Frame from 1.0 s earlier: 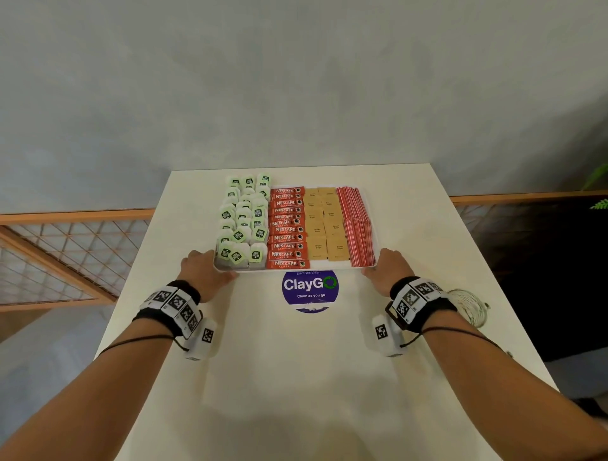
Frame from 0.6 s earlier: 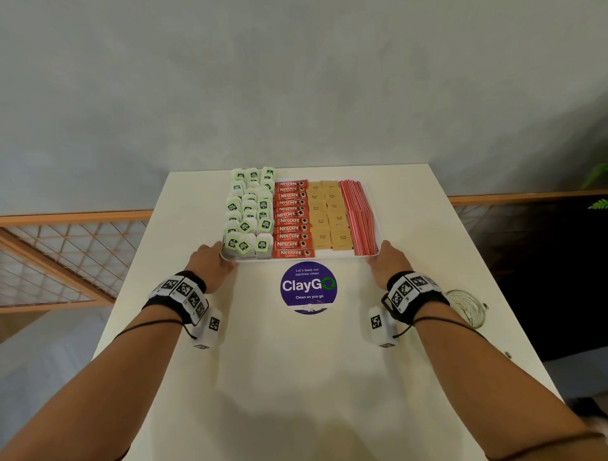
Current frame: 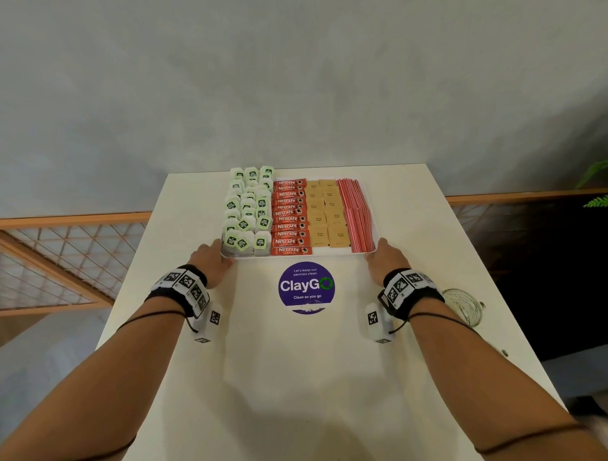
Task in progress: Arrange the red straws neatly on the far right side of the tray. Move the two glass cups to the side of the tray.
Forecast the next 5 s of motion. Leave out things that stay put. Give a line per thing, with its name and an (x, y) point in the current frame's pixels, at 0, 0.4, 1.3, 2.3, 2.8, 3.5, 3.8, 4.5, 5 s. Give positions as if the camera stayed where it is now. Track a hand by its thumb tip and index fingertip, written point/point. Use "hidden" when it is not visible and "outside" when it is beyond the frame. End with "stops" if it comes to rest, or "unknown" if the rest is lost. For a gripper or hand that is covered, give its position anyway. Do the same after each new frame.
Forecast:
clear glass mug with handle: (461, 308) (461, 308) (461, 308) (420, 272) (405, 261) (403, 206) (400, 209) (394, 191) (392, 182)
clear glass mug with handle: hidden hidden (476, 366) (398, 311) (385, 298) stops
left hand: (231, 258)/(219, 251) (230, 259)/(218, 253) (386, 328)/(387, 305) (394, 320)/(391, 304) (380, 255)/(376, 248) (401, 214)/(390, 196) (400, 215)/(385, 198) (383, 192)/(378, 183) (374, 187)/(380, 172)
right hand: (370, 253)/(377, 253) (372, 252)/(378, 253) (457, 278)/(454, 273) (425, 255)/(425, 256) (426, 265)/(421, 260) (421, 208)/(416, 213) (425, 213)/(413, 209) (406, 209)/(403, 194) (402, 202)/(403, 184)

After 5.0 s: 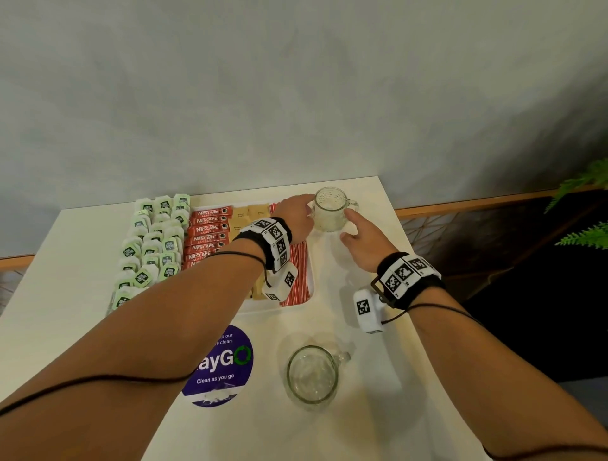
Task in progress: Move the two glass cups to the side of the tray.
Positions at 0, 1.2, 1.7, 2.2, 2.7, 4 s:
clear glass mug with handle: (313, 375) (313, 363) (339, 253) (339, 259) (336, 248) (335, 245)
left hand: (309, 216)/(317, 195) (316, 400)/(317, 339) (334, 270)/(331, 233) (333, 274)/(318, 236) (331, 258)/(320, 231) (330, 255)/(315, 226)
right hand: (343, 233)/(345, 209) (344, 343)/(342, 350) (363, 248)/(357, 238) (364, 255)/(370, 244) (353, 266)/(353, 244) (355, 258)/(356, 236)

